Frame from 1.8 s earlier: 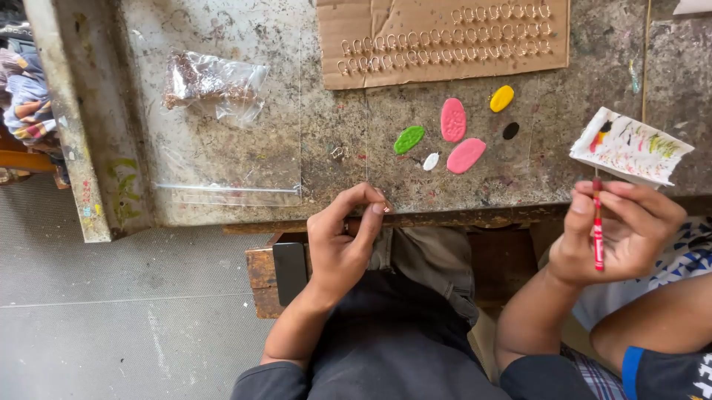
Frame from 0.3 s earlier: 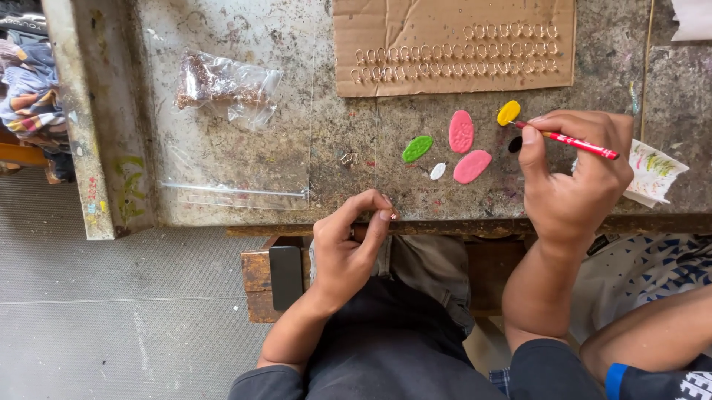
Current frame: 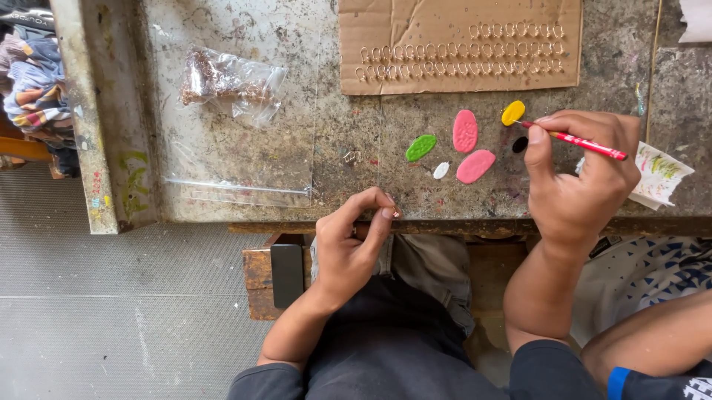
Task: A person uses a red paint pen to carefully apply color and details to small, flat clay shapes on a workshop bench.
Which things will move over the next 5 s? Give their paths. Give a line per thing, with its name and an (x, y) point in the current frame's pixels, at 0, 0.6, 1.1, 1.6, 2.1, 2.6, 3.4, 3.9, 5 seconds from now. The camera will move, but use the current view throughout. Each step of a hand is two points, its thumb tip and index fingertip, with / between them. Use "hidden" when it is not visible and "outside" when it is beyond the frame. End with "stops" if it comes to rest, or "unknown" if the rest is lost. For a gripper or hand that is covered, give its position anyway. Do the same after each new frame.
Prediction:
red paint pen: (576, 141) (587, 162) (451, 244) stops
right hand: (541, 119)/(546, 126) (548, 139)/(553, 141) (409, 221)/(421, 225) stops

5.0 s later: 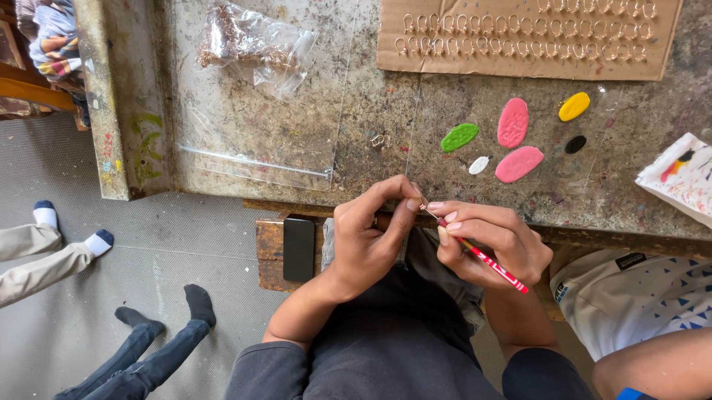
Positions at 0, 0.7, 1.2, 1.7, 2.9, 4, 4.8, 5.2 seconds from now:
red paint pen: (479, 254) (476, 254) (475, 253) (475, 254) (475, 255) (670, 178) (646, 183) (495, 222)
right hand: (438, 221)/(450, 225) (432, 221)/(445, 225) (433, 222)/(445, 226) (432, 223)/(445, 225) (432, 222)/(445, 226) (626, 144)/(628, 150) (581, 161)/(588, 162) (439, 210)/(457, 211)

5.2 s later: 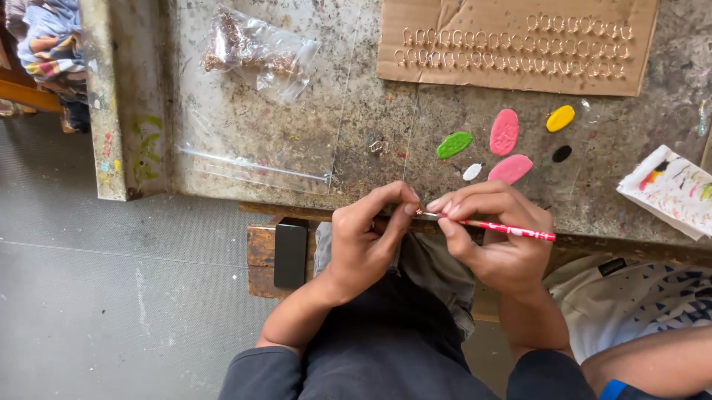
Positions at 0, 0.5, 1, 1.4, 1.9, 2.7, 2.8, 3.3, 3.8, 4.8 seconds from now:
red paint pen: (489, 226) (486, 228) (484, 229) (484, 230) (487, 231) (665, 255) (659, 248) (645, 208) (654, 204) (666, 209)
small gold earring: (418, 212) (418, 211) (418, 213) (418, 213) (418, 214) (419, 227) (420, 230) (490, 99) (520, 11) (529, 7)
left hand: (411, 203)/(414, 202) (409, 200)/(414, 202) (410, 202)/(413, 202) (410, 203)/(413, 203) (408, 203)/(412, 202) (409, 219)/(411, 221) (411, 223)/(412, 230) (473, 83)/(479, 97) outside/(511, 1) outside/(516, 0)
right hand: (436, 215)/(453, 216) (436, 213)/(452, 216) (433, 215)/(452, 218) (432, 215)/(450, 219) (436, 216)/(453, 219) (668, 237)/(672, 232) (662, 236)/(664, 224) (657, 224)/(664, 217) (659, 222)/(673, 220) (672, 229)/(692, 231)

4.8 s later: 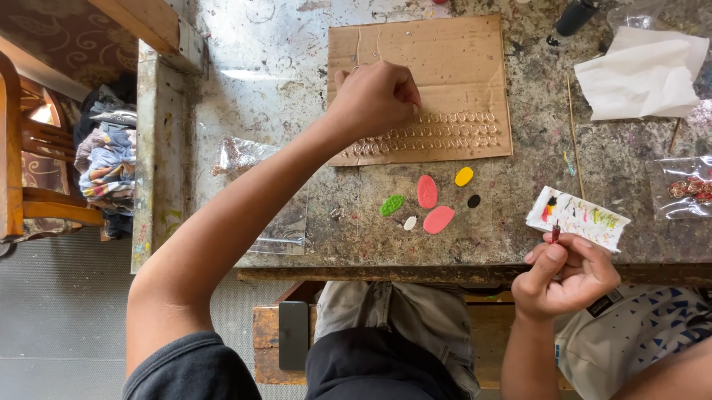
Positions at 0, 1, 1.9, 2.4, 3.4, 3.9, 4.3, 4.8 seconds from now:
red paint pen: (555, 233) (570, 239) (573, 239) (543, 222) (557, 242) (511, 247) (504, 230) (467, 226)
small gold earring: (336, 212) (340, 215) (359, 277) (363, 271) (369, 272) (367, 268) stops
left hand: (407, 108)/(411, 112) (336, 211)/(343, 214) (346, 276)/(347, 276) (355, 277)/(354, 279) (362, 275)/(358, 272) (360, 266)/(358, 271) (361, 262)/(359, 264) (363, 261)/(358, 262)
right hand: (563, 248)/(579, 248) (573, 257)/(562, 244) (574, 261)/(561, 242) (556, 238)/(533, 229) (576, 263)/(555, 251) (495, 238)/(493, 226) (490, 216)/(497, 223) (451, 214)/(457, 216)

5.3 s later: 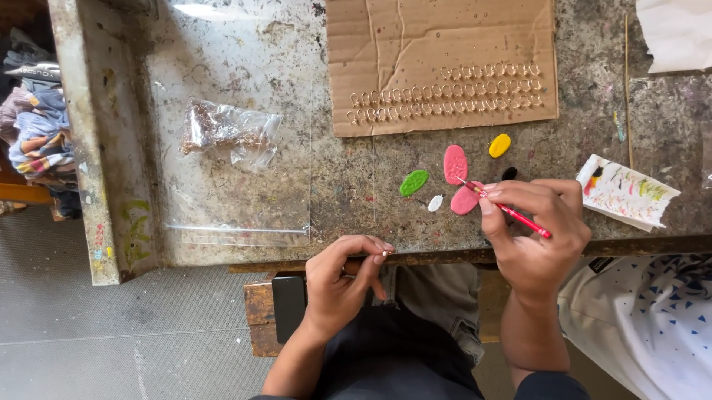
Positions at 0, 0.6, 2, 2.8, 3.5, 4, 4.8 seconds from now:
red paint pen: (507, 210) (509, 212) (469, 269) (446, 265) stops
right hand: (486, 194)/(494, 196) (492, 197)/(498, 200) (420, 264)/(431, 267) (403, 254)/(415, 256) stops

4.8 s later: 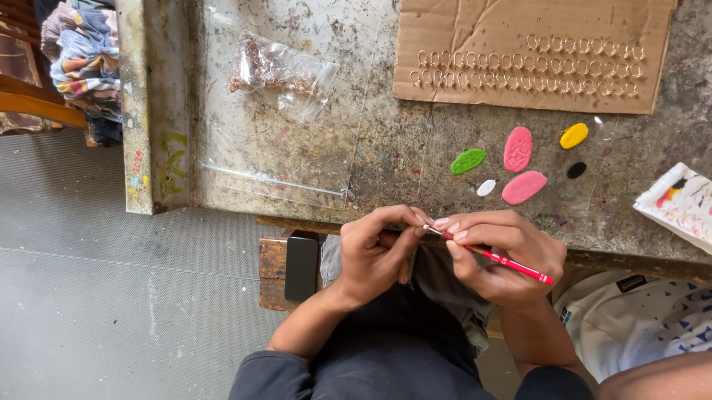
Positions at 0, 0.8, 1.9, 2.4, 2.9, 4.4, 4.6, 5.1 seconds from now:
red paint pen: (492, 257) (494, 256) (471, 257) (464, 270) (483, 285) (656, 212) (661, 210) (656, 202)
small gold earring: (426, 227) (426, 227) (427, 243) (429, 258) (431, 261) (425, 242) stops
left hand: (422, 225)/(420, 220) (422, 226)/(419, 223) (424, 243)/(419, 240) (422, 250)/(423, 234) (431, 255)/(432, 250) (420, 235)/(418, 237) (421, 235)/(421, 236) (421, 231)/(422, 230)
right hand: (445, 237)/(456, 239) (447, 236)/(459, 238) (441, 231)/(434, 234) (451, 230)/(424, 245) (491, 259)/(459, 255) (622, 194)/(629, 185) (627, 189)/(635, 187) (626, 182)/(627, 184)

